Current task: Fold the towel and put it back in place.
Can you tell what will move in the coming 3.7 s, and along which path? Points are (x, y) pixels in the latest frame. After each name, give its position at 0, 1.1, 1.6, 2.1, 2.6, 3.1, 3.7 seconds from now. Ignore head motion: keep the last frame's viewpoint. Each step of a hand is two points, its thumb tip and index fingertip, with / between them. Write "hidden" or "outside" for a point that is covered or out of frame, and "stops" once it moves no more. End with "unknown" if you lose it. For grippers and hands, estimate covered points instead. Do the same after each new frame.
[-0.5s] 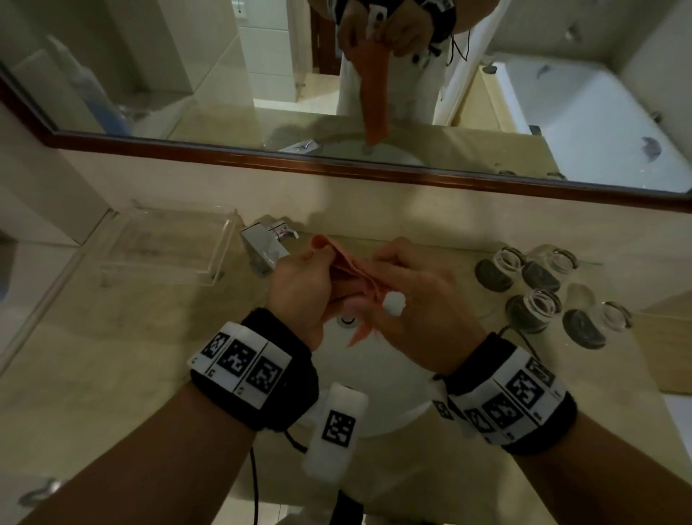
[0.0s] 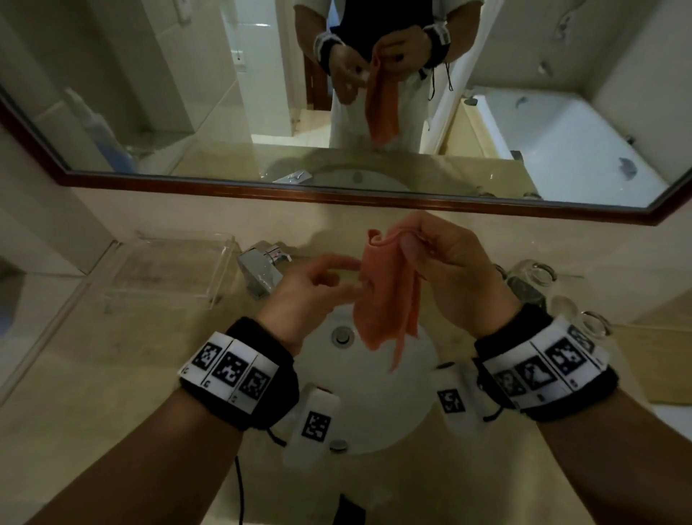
orange towel: (387, 292) (409, 244) (423, 223) (358, 243) (225, 262) (160, 267) (186, 266)
left hand: (373, 283)/(366, 260) (390, 242)/(352, 148) (387, 186)/(400, 169) (346, 246)/(324, 196) (192, 249)/(196, 237) (139, 262)/(143, 242) (171, 264)/(169, 253)
right hand: (402, 237)/(385, 241) (434, 235)/(441, 179) (455, 182)/(459, 179) (379, 172)/(375, 181) (266, 245)/(263, 244) (186, 269)/(184, 255) (199, 249)/(204, 250)

